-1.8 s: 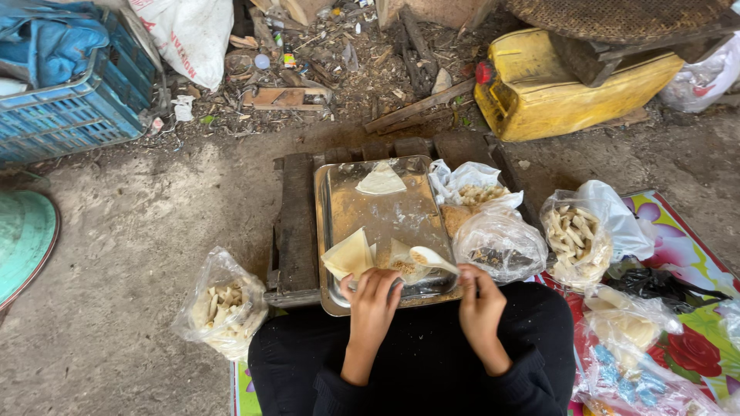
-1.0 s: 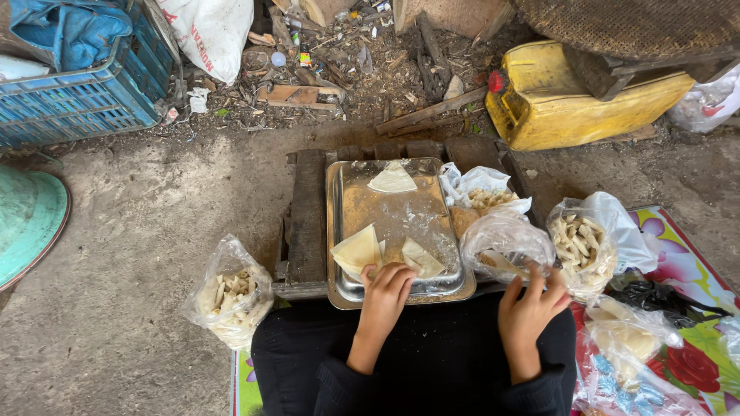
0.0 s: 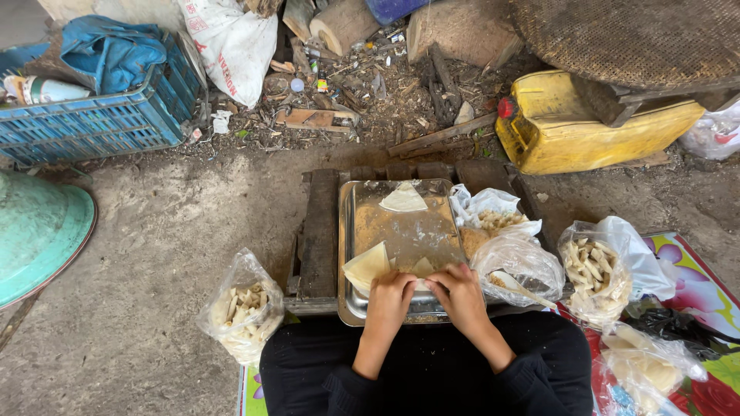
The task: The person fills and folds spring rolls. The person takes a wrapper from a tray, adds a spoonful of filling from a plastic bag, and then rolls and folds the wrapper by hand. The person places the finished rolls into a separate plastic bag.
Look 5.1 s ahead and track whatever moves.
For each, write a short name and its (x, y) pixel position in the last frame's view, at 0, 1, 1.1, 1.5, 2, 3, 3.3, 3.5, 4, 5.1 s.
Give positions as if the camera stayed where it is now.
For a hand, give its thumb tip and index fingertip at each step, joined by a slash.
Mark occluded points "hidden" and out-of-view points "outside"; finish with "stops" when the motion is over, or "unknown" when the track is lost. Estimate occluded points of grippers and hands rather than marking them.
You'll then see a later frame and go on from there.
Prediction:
pale triangular spring roll wrapper: (421, 274) (425, 266) (425, 266) (425, 266) (422, 263) (422, 260) (423, 254) (425, 251) (420, 270) hidden
left hand: (415, 284)/(414, 277) (422, 277)/(417, 274) (421, 278)/(416, 276) (419, 277)/(417, 273) (419, 273)/(416, 271) (420, 275)/(419, 256) (420, 269)/(419, 247) (421, 259)/(421, 242) (411, 273)/(413, 264) (395, 214)/(398, 208)
right hand: (428, 286)/(429, 279) (428, 275)/(427, 269) (430, 279)/(429, 273) (430, 278)/(428, 272) (429, 269)/(426, 263) (430, 262)/(426, 257) (458, 250)/(455, 234) (475, 258)/(473, 244) (441, 294)/(440, 273) (534, 290)/(548, 285)

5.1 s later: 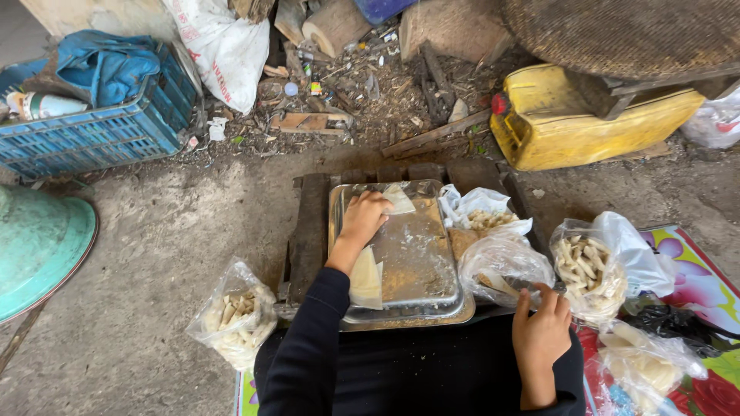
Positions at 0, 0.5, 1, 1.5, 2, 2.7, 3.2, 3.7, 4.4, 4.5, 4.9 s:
white plastic spoon: (505, 288) (512, 280) (500, 276) (498, 277) (498, 278) (509, 278) (509, 279) (513, 282) (477, 283) (455, 279) (435, 274)
pale triangular spring roll wrapper: (397, 201) (394, 183) (409, 191) (400, 189) (404, 169) (420, 267) (421, 236) (409, 251) (420, 274) stops
left hand: (385, 217)/(388, 210) (384, 190)/(383, 188) (401, 218)/(402, 197) (386, 181)/(384, 183) (404, 160)/(404, 162) (401, 280)/(401, 274) (403, 235)/(405, 231) (405, 264)/(403, 262) (405, 298)/(403, 293) stops
right hand: (525, 290)/(539, 285) (522, 287)/(526, 287) (512, 282)/(508, 277) (510, 282)/(507, 277) (512, 283)/(508, 279) (539, 290)/(532, 288) (538, 289)/(531, 287) (550, 296)/(543, 294) (516, 294)/(510, 292) (490, 291)/(485, 287) (467, 293)/(462, 287)

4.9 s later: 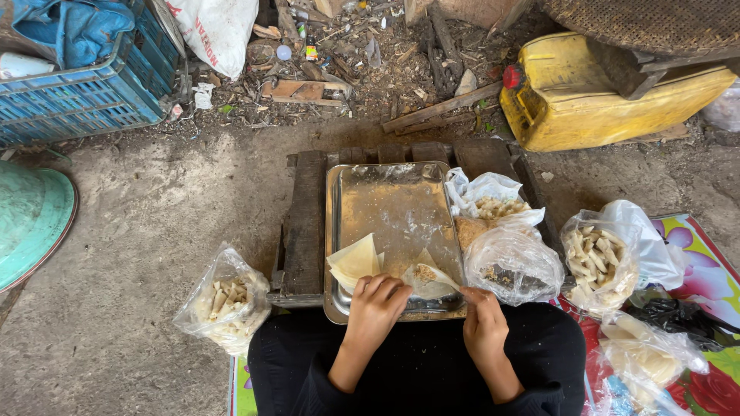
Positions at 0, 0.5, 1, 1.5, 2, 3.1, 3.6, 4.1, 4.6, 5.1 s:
white plastic spoon: (439, 277) (443, 274) (523, 280) (511, 277) stops
pale triangular spring roll wrapper: (425, 278) (430, 278) (430, 279) (430, 278) (427, 277) (423, 267) (427, 262) (426, 260) stops
left hand: (406, 295)/(405, 292) (414, 295)/(413, 288) (417, 303)/(420, 287) (420, 300)/(420, 291) (419, 297)/(419, 291) (420, 282)/(417, 275) (423, 279)/(419, 273) (421, 273)/(419, 268) (421, 269)/(418, 263) (417, 267)/(417, 256)
right hand: (471, 294)/(467, 288) (475, 293)/(471, 289) (560, 293)/(553, 291) (516, 293)/(521, 280) (434, 304)/(443, 285) (430, 282)/(428, 270) (430, 270)/(429, 264) (429, 266)/(430, 261) stops

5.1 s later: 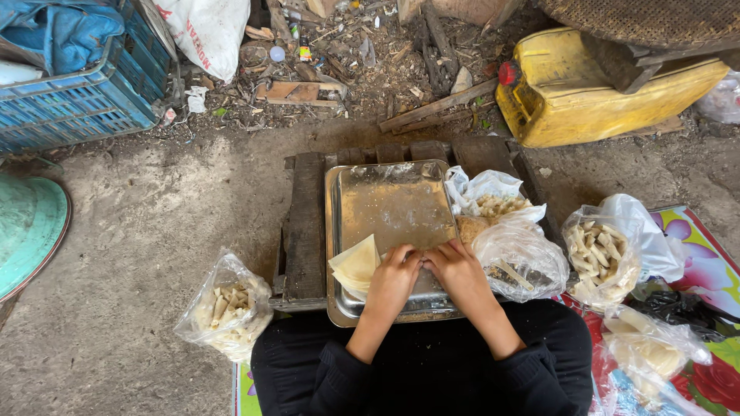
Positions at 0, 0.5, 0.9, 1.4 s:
pale triangular spring roll wrapper: (422, 257) (424, 252) (423, 248) (427, 242)
left hand: (418, 266)/(418, 255) (420, 263)/(420, 249) (419, 264)/(420, 247) (425, 252)/(423, 236)
right hand: (431, 266)/(429, 256) (434, 257)/(429, 249) (432, 254)/(429, 247) (512, 266)/(511, 251)

